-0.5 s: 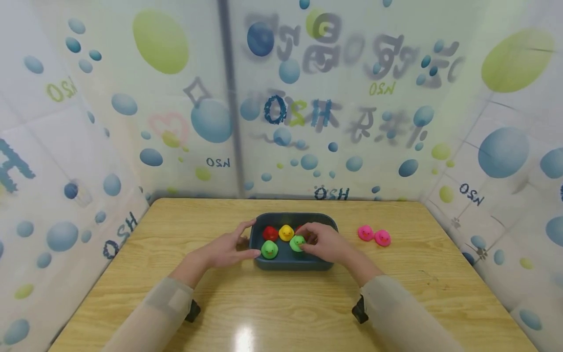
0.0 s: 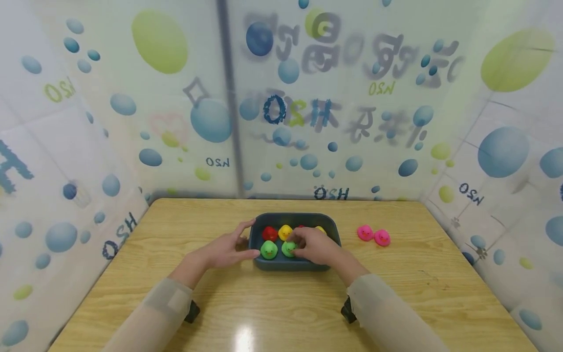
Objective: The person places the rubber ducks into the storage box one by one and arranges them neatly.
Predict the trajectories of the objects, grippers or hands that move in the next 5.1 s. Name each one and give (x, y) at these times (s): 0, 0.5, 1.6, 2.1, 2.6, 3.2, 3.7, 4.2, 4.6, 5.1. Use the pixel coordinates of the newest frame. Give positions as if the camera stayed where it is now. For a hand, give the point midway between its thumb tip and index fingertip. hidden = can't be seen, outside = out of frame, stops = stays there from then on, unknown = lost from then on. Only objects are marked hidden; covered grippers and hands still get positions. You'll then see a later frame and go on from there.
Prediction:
pink rubber duck: (382, 238) (382, 238) (382, 238) (382, 239) (382, 238) (380, 243) (377, 250) (345, 230) (317, 234) (309, 242)
right hand: (285, 249) (282, 248) (357, 236) (379, 239) (378, 239) (377, 245) (371, 250) (342, 231) (315, 234) (305, 242)

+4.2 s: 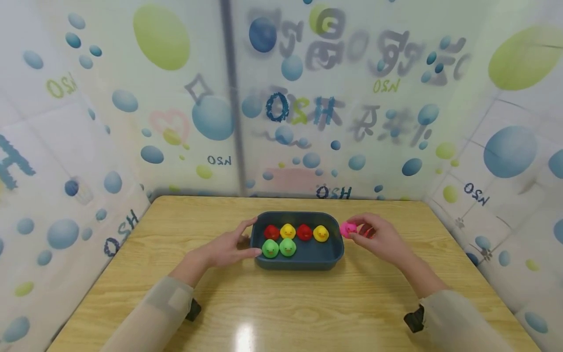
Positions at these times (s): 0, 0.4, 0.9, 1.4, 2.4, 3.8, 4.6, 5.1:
pink rubber duck: (347, 230) (319, 234) (311, 242) (306, 248) stops
pink rubber duck: (368, 232) (368, 232) (368, 232) (368, 232) (368, 232) (367, 233) (363, 242) (362, 244)
right hand: (345, 230) (317, 234) (307, 241) (303, 248) (307, 238) (364, 236) (360, 245) (358, 246)

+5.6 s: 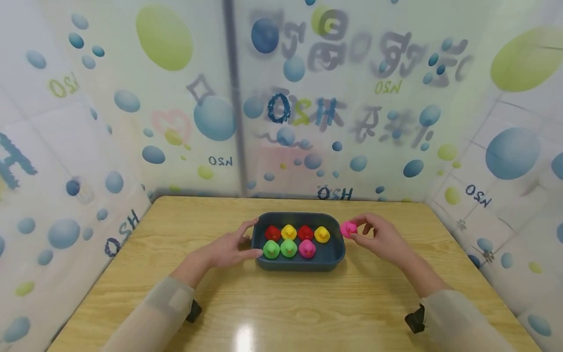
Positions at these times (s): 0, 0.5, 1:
pink rubber duck: (348, 230) (327, 244) (323, 249)
right hand: (346, 231) (324, 245) (321, 251)

